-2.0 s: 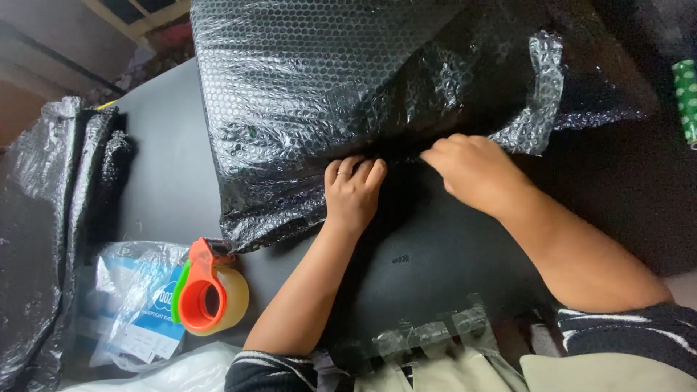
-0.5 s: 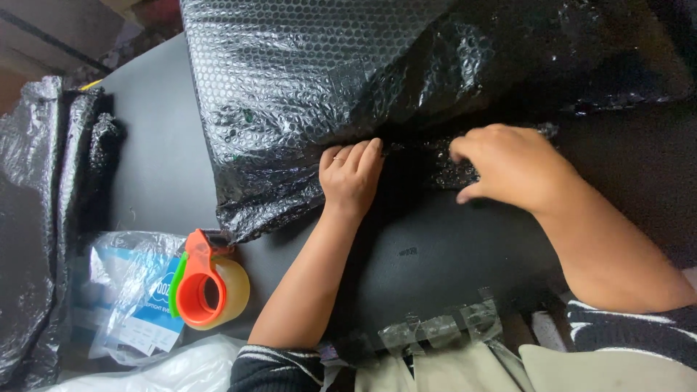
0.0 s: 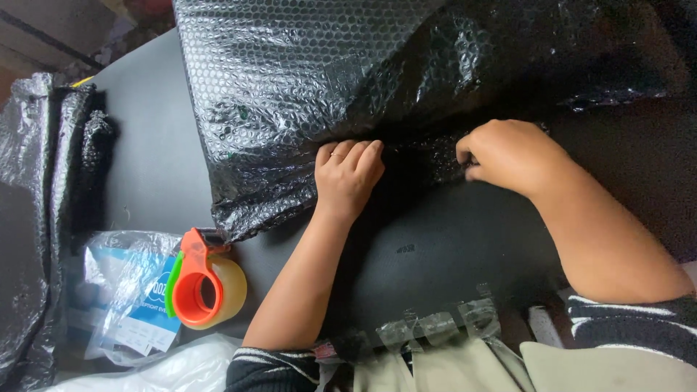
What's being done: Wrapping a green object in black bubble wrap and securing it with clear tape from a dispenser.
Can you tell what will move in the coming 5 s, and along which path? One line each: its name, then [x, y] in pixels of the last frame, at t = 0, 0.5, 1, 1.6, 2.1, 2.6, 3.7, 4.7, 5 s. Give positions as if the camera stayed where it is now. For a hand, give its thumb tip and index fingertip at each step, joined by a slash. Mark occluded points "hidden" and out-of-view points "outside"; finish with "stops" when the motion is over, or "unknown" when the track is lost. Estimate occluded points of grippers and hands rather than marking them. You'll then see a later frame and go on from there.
black bubble-wrapped package: [376, 87] [379, 88] [392, 86] [397, 81] [400, 78] [389, 76] [332, 136] [353, 106] [383, 78]
strip of clear tape: [325, 351] [325, 351] [325, 351] [325, 351] [325, 351] [325, 351] [325, 351] [317, 360] [371, 239]
left hand: [377, 150]/[378, 145] [377, 146]/[385, 144] [381, 150]/[385, 139] [385, 149]/[387, 141] [386, 149]/[385, 143] [360, 218]/[351, 195] [284, 373]/[297, 357] [296, 374]/[292, 379] [386, 252]/[383, 246]
right hand: [470, 175]/[469, 163] [453, 90]/[448, 108] [440, 114]/[433, 94] [413, 124]/[425, 94] [398, 128]/[419, 112] [396, 132]/[413, 116] [396, 123]/[420, 116] [392, 127]/[411, 115] [399, 127]/[413, 113]

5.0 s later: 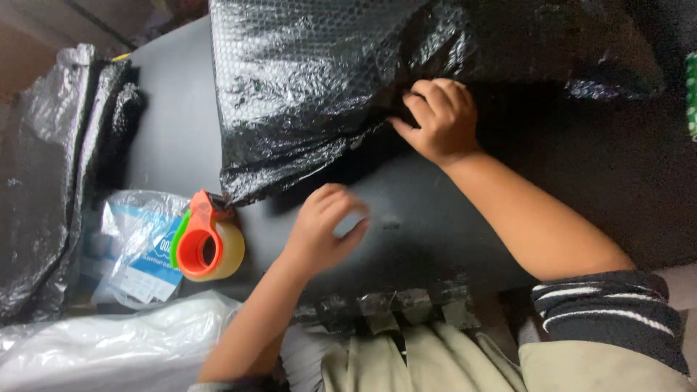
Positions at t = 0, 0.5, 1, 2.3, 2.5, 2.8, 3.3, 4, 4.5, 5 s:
black bubble-wrapped package: [381, 65] [402, 37] [400, 42] [402, 42] [400, 45] [395, 46] [392, 41] [396, 40] [403, 55] [390, 76]
strip of clear tape: [359, 212] [397, 146] [396, 124] [395, 115] [395, 115] [397, 112] [396, 108] hidden hidden hidden
left hand: [369, 220]/[367, 213] [390, 144]/[395, 142] [405, 126]/[404, 122] [400, 119]/[405, 123] [396, 118]/[403, 116] [396, 117]/[399, 114] [389, 104]/[395, 100] [257, 98]/[217, 81] [291, 161]/[271, 143] [321, 234]/[314, 226]
right hand: [393, 112]/[406, 98] [443, 97]/[420, 82] [442, 98]/[415, 80] [402, 117]/[410, 110] [409, 106]/[413, 109] [411, 99]/[412, 105] [414, 97]/[416, 100] [496, 63]/[477, 61] [379, 191]/[367, 181] [357, 193]/[362, 195]

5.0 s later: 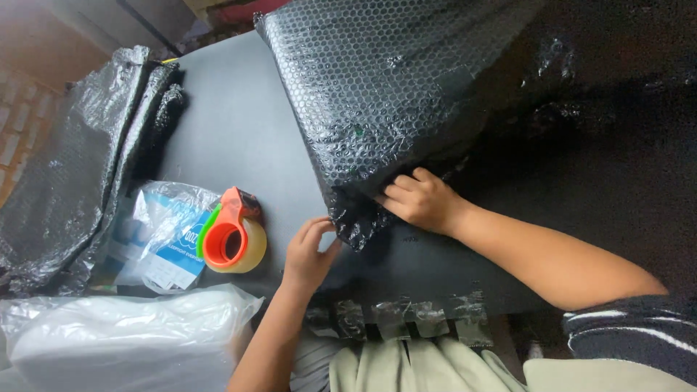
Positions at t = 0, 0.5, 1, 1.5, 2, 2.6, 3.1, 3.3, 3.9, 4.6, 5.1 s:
black bubble-wrapped package: [425, 93] [422, 75] [419, 73] [408, 68] [398, 77] [369, 140] [361, 156] [365, 155] [363, 149] [376, 114] [364, 112]
strip of clear tape: [350, 319] [350, 319] [350, 319] [350, 319] [350, 319] [350, 319] [342, 315] [342, 316] [325, 384] [330, 170] [313, 167]
left hand: [342, 236]/[336, 227] [372, 228]/[370, 207] [350, 208]/[370, 194] [335, 182]/[336, 179] [336, 173]/[322, 177] [312, 167]/[300, 165] [313, 165]/[301, 162] [313, 164]/[300, 161] [312, 164]/[301, 162] [309, 161]/[297, 161] [314, 164]/[300, 160]
right hand: [382, 199]/[386, 202] [382, 212]/[398, 220] [377, 195]/[384, 199] [365, 168]/[368, 157] [354, 166]/[361, 156] [332, 292]/[324, 283] [330, 318]/[334, 306] [329, 313]/[332, 304] [317, 376]/[323, 372] [323, 163]/[333, 153] [316, 167]/[313, 163]

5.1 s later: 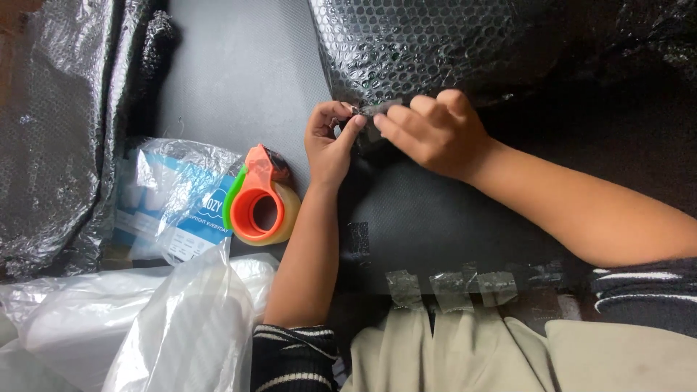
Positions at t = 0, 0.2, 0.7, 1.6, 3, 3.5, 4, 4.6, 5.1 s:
black bubble-wrapped package: [463, 44] [465, 41] [480, 32] [480, 27] outside outside outside outside outside
left hand: [364, 117]/[346, 113] [365, 116]/[347, 113] [299, 235]/[263, 174] [124, 324]/[155, 291] [492, 139]/[535, 116] [495, 114]/[527, 95] [504, 114]/[502, 115] [506, 124]/[517, 117] [507, 119]/[509, 116]
right hand: [385, 124]/[379, 118] [383, 125]/[381, 97] [442, 117]/[434, 83] outside [615, 145]/[590, 121] [599, 150]/[572, 121] [603, 147]/[606, 132] [550, 149]/[524, 92] [536, 159]/[504, 107]

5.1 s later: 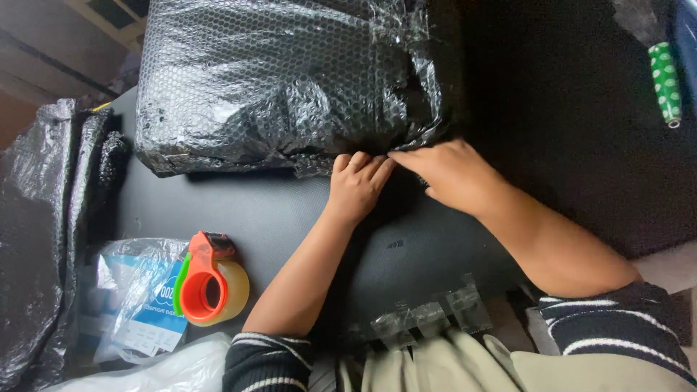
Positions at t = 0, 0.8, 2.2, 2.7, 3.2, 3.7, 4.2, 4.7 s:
black bubble-wrapped package: [300, 82] [302, 94] stops
left hand: [388, 163]/[391, 160] [394, 163]/[398, 157] [350, 169]/[355, 157] [353, 181]/[355, 179] [332, 190]/[333, 172] [340, 179]/[336, 176] [356, 177]/[365, 168] [375, 175]/[374, 165]
right hand: [429, 188]/[390, 153] [421, 145]/[408, 152] [422, 123]/[421, 142] [422, 126]/[419, 142] stops

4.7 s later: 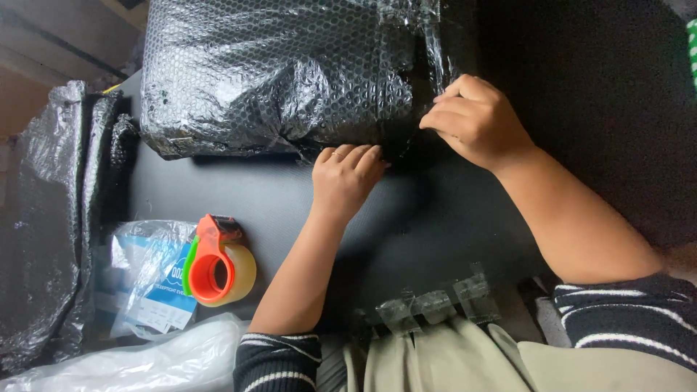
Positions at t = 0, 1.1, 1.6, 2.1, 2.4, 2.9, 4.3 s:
left hand: [382, 159]/[380, 148] [406, 151]/[412, 138] [404, 148]/[406, 137] [407, 147]/[406, 145] [399, 144]/[402, 147] [360, 155]/[358, 143] [341, 197]/[339, 166]
right hand: [429, 110]/[429, 126] [455, 175]/[423, 147] [444, 155]/[426, 146] [427, 126]/[441, 143] [420, 113]/[427, 123] [426, 113]/[421, 114] [429, 113]/[434, 118]

